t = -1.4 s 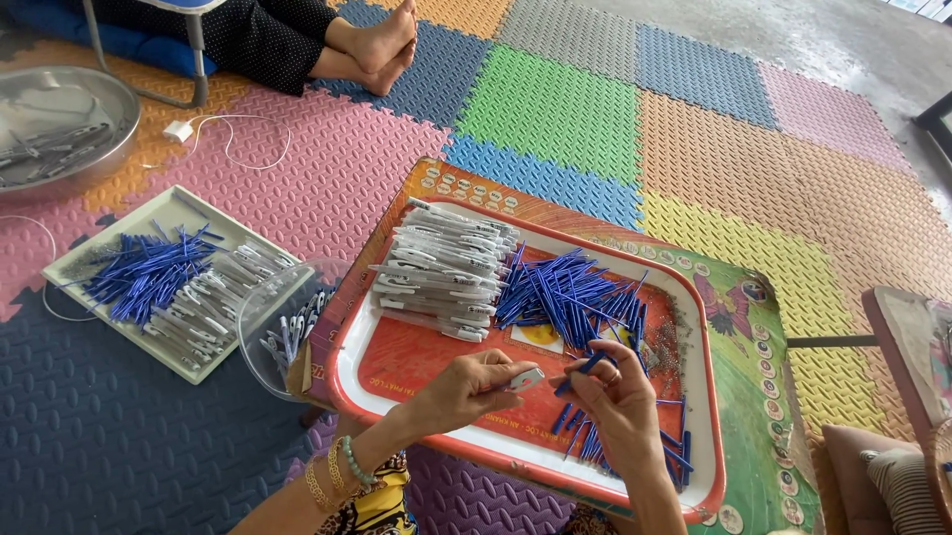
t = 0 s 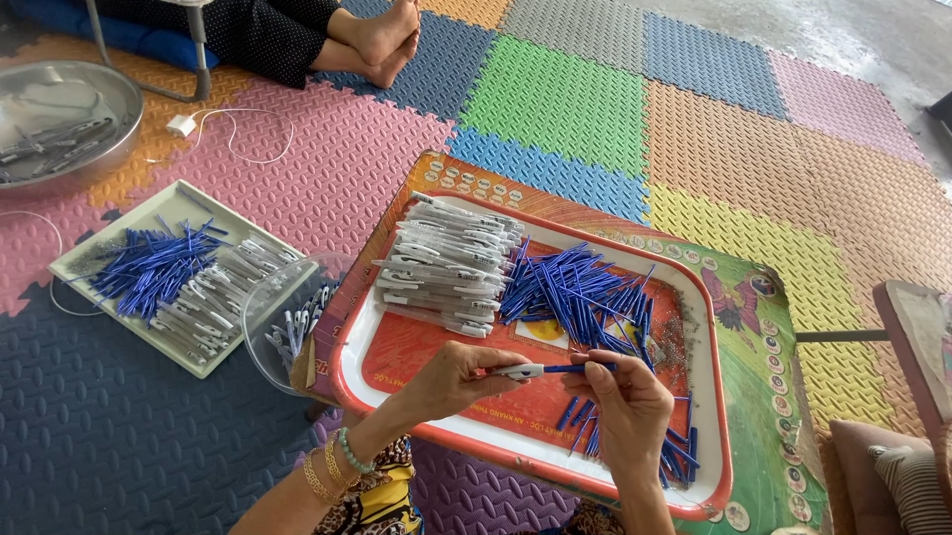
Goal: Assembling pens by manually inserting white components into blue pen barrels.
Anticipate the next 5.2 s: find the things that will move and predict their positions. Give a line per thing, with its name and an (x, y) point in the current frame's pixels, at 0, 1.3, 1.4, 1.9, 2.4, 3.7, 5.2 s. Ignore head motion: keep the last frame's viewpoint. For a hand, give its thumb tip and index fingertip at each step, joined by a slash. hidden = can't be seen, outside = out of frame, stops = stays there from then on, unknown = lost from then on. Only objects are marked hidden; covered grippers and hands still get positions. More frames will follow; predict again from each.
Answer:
white and clear pen barrel: (513, 372) (522, 372) (523, 371) (525, 374) (514, 373) (484, 351) hidden
left hand: (517, 385)/(532, 364) (524, 388)/(533, 363) (522, 388)/(533, 363) (527, 390)/(540, 367) (515, 390)/(525, 366) (473, 366)/(488, 344) (560, 370)/(573, 334)
right hand: (592, 370)/(590, 356) (550, 388)/(553, 362) (556, 384)/(556, 359) (564, 378)/(562, 364) (601, 370)/(600, 356) (565, 376)/(585, 338) (606, 379)/(605, 368)

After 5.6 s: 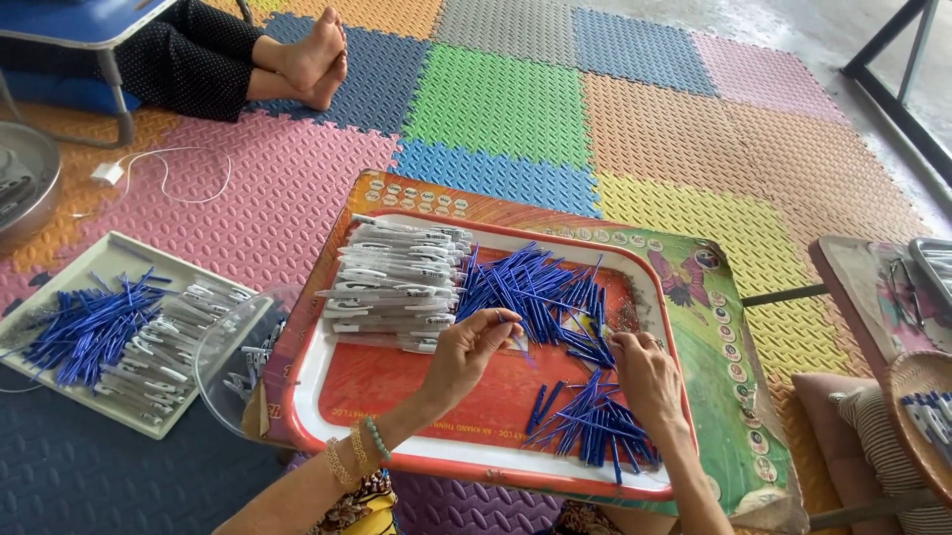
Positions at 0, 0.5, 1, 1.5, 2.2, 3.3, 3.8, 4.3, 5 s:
thin blue ink refill: (522, 346) (519, 355) (518, 367) (524, 377) (493, 386) (512, 389) (508, 395) hidden hidden
white and clear pen barrel: hidden hidden hidden hidden hidden (427, 371) (437, 380) (470, 385) (465, 355)
left hand: (511, 330)/(520, 319) (518, 360)/(526, 344) (519, 378)/(525, 359) (522, 386)/(531, 372) (512, 375)/(516, 347) (411, 376)/(406, 365) (407, 373)/(408, 371) (440, 388)/(465, 368) (457, 368)/(471, 354)
right hand: (610, 347)/(611, 340) (624, 355)/(623, 343) (580, 377)/(573, 367) (546, 380)/(541, 372) (497, 425)/(495, 396) (544, 412)/(536, 391) (573, 422)/(544, 394) (503, 417)/(497, 370) (526, 333)/(530, 318)

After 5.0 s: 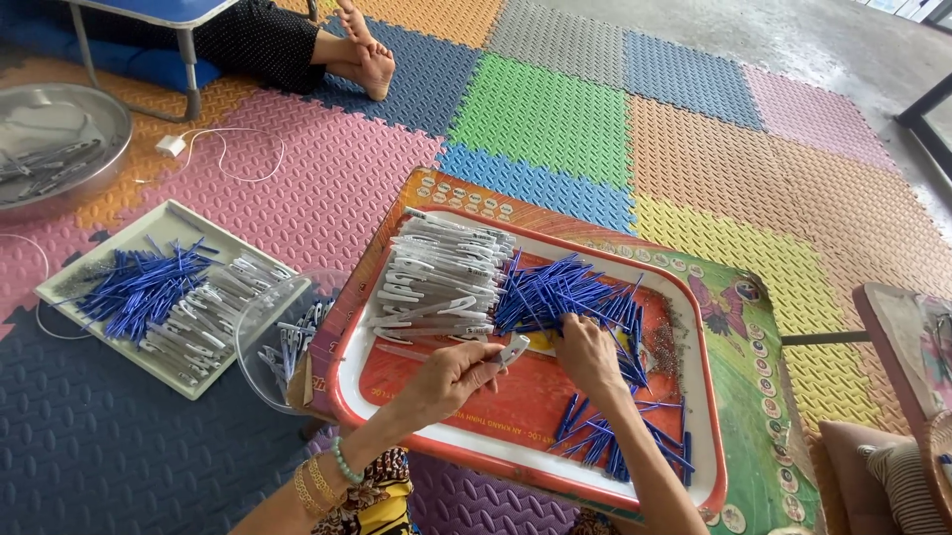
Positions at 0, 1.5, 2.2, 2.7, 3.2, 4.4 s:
white and clear pen barrel: (506, 354) (507, 375) (502, 378) (496, 376) (495, 379) (504, 377)
blue plastic pen tube: hidden (570, 369) (554, 370) stops
left hand: (498, 365)/(511, 353) (511, 387)/(528, 369) (506, 394)/(524, 369) (498, 396)/(506, 385) (497, 397)/(501, 397) (503, 396)/(514, 381)
right hand: (558, 343)/(562, 328) (601, 371)/(596, 357) (577, 368)/(573, 359) (561, 367)/(557, 359) (561, 378)/(554, 355) (547, 379)/(565, 358)

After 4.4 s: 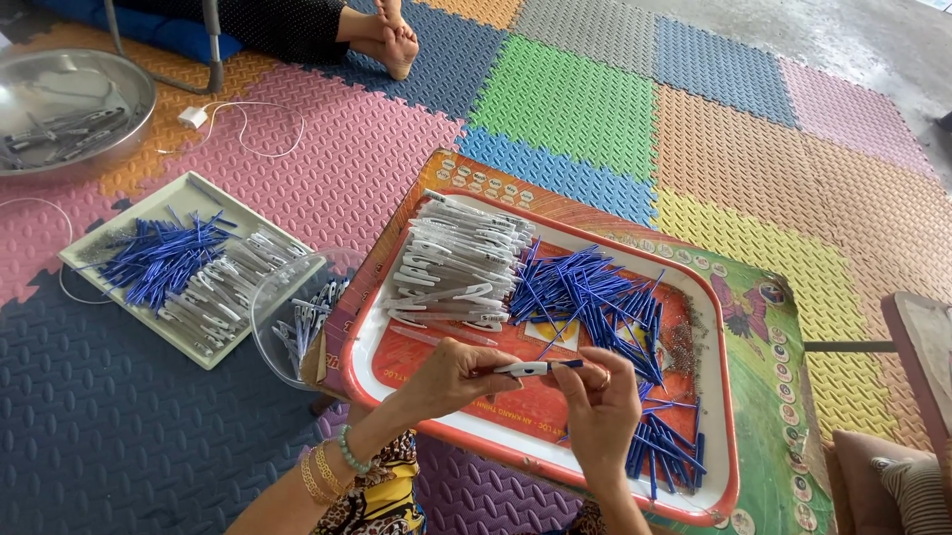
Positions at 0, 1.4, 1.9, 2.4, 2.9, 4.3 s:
white and clear pen barrel: (518, 369) (304, 338) hidden hidden hidden hidden
thin blue ink refill: hidden (550, 317) (644, 337) (681, 354) (703, 355) (651, 375)
left hand: (516, 387)/(527, 373) (302, 323)/(272, 313) (506, 339)/(512, 335) (535, 316)/(532, 320) (481, 377)/(484, 348) (570, 371)/(579, 362)
right hand: (561, 373)/(581, 353) (550, 335)/(554, 333) (623, 362)/(649, 329) (659, 373)/(692, 346) (674, 374)/(676, 363) (634, 372)/(629, 365)

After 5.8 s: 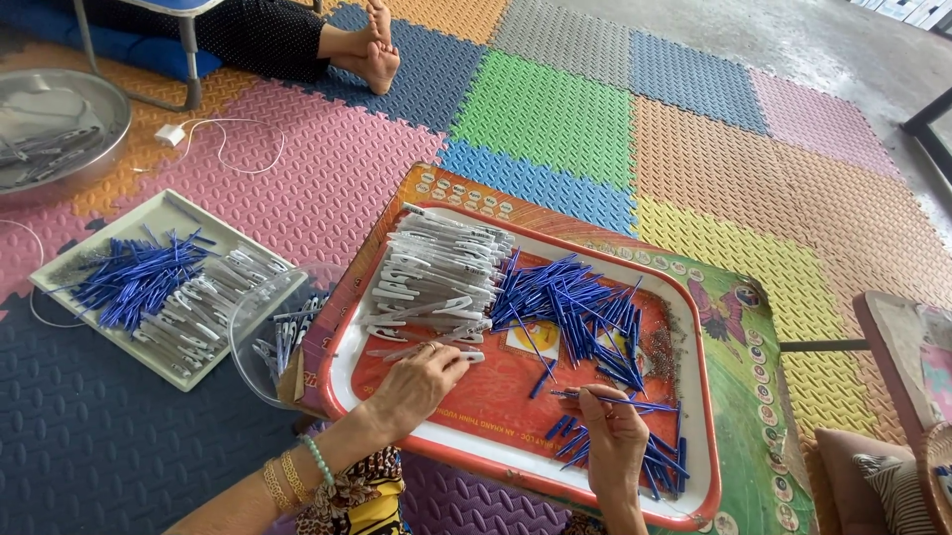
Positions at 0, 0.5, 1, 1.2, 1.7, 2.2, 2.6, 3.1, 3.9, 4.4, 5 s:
thin blue ink refill: (616, 401) (570, 386) (568, 377) (559, 377) (556, 375) hidden hidden hidden hidden hidden hidden
white and clear pen barrel: (443, 355) (444, 374) (464, 378) (471, 381) (494, 392) (500, 375) (512, 368) (514, 383) (503, 384) (505, 388) (502, 379)
blue plastic pen tube: hidden hidden hidden hidden hidden hidden (581, 377) (578, 367) (553, 371) (543, 381) hidden
left hand: (441, 371)/(467, 358) (457, 387)/(451, 367) (463, 383)/(472, 371) (471, 388)/(481, 376) (489, 398)/(508, 379) (496, 387)/(520, 368) (523, 383)/(534, 374) (523, 399)/(544, 368) (511, 400)/(536, 376) (517, 401)/(533, 393) (512, 396)/(524, 386)
right hand: (584, 398)/(582, 390) (542, 392)/(537, 382) (539, 379)/(537, 368) (532, 381)/(530, 371) (514, 393)/(513, 362) (629, 352)/(643, 339) (576, 389)/(572, 376) (563, 373)/(561, 365) (577, 364)/(573, 354) (549, 380)/(547, 366) (533, 390)/(529, 362)

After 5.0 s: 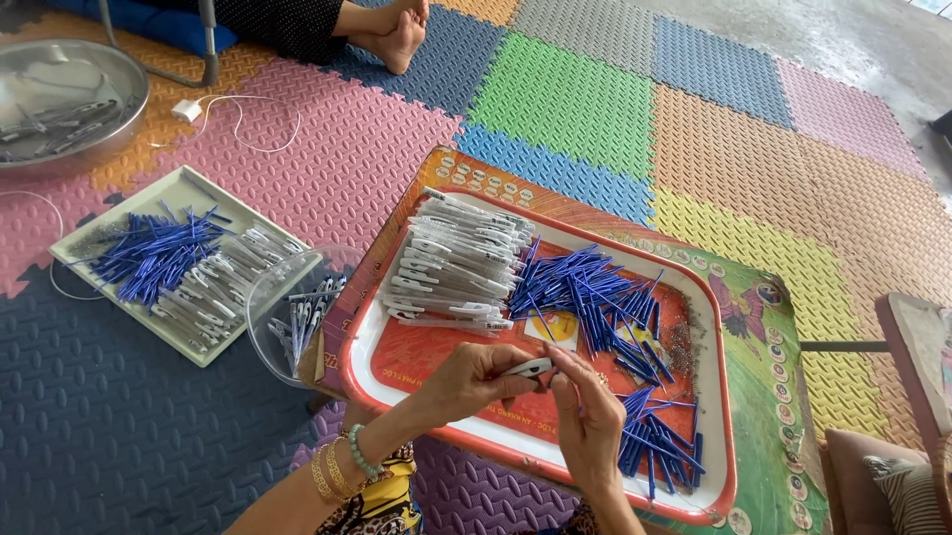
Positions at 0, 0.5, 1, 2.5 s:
white and clear pen barrel: (525, 369) (247, 358) hidden hidden
thin blue ink refill: (543, 320) (549, 324) (625, 326) (666, 347)
left hand: (535, 386)/(547, 376) (257, 364)/(256, 336) (266, 291)/(222, 268) (532, 385)/(535, 374)
right hand: (556, 381)/(552, 353) (557, 347)/(564, 327) (621, 351)/(616, 345) (668, 367)/(682, 381)

